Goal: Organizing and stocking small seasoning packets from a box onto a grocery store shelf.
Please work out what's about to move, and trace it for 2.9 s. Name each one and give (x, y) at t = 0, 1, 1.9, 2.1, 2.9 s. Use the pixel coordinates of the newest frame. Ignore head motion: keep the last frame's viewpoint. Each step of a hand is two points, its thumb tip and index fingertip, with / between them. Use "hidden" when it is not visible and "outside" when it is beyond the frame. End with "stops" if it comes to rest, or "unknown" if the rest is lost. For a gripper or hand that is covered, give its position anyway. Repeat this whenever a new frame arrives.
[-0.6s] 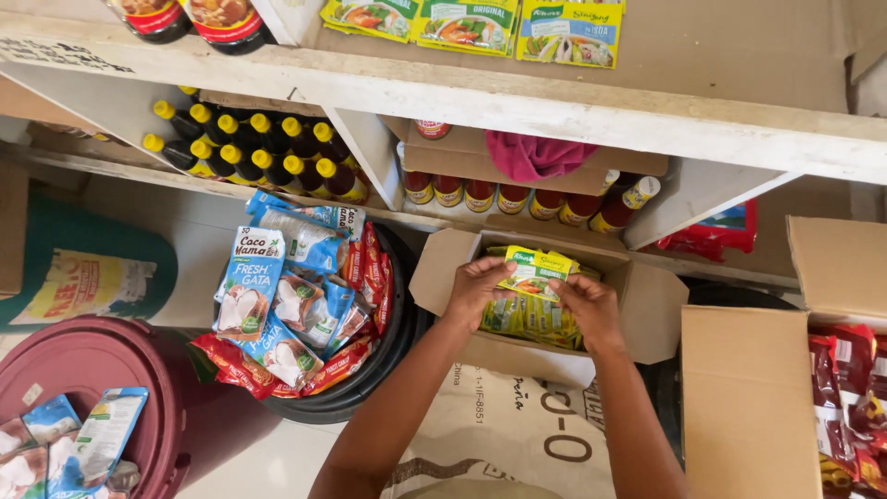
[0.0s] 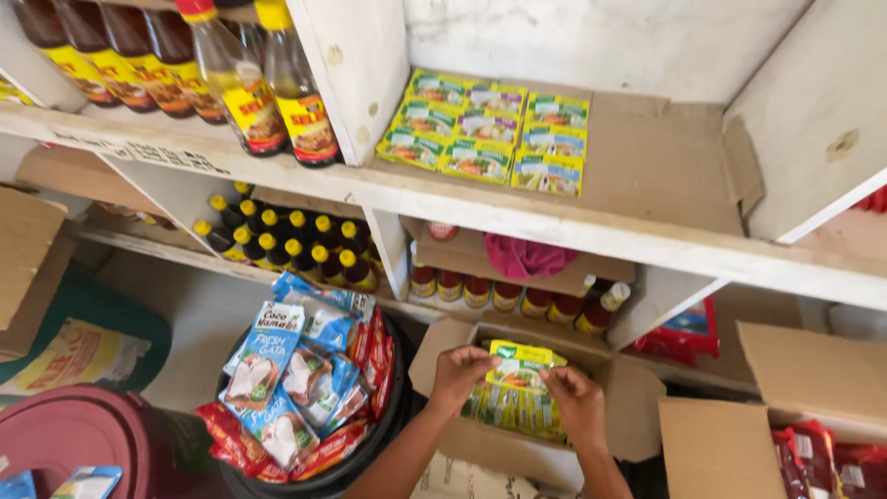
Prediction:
yellow-green seasoning packet: (518, 366) (573, 96) (558, 116) (563, 118) (566, 117)
left hand: (496, 358)/(493, 360) (532, 78)/(526, 72) (523, 97)/(518, 92) (535, 91)/(535, 90) (551, 102)/(553, 99)
right hand: (543, 372)/(544, 378) (605, 93)/(616, 116) (580, 121)/(600, 130) (580, 117)/(599, 127) (582, 100)/(584, 88)

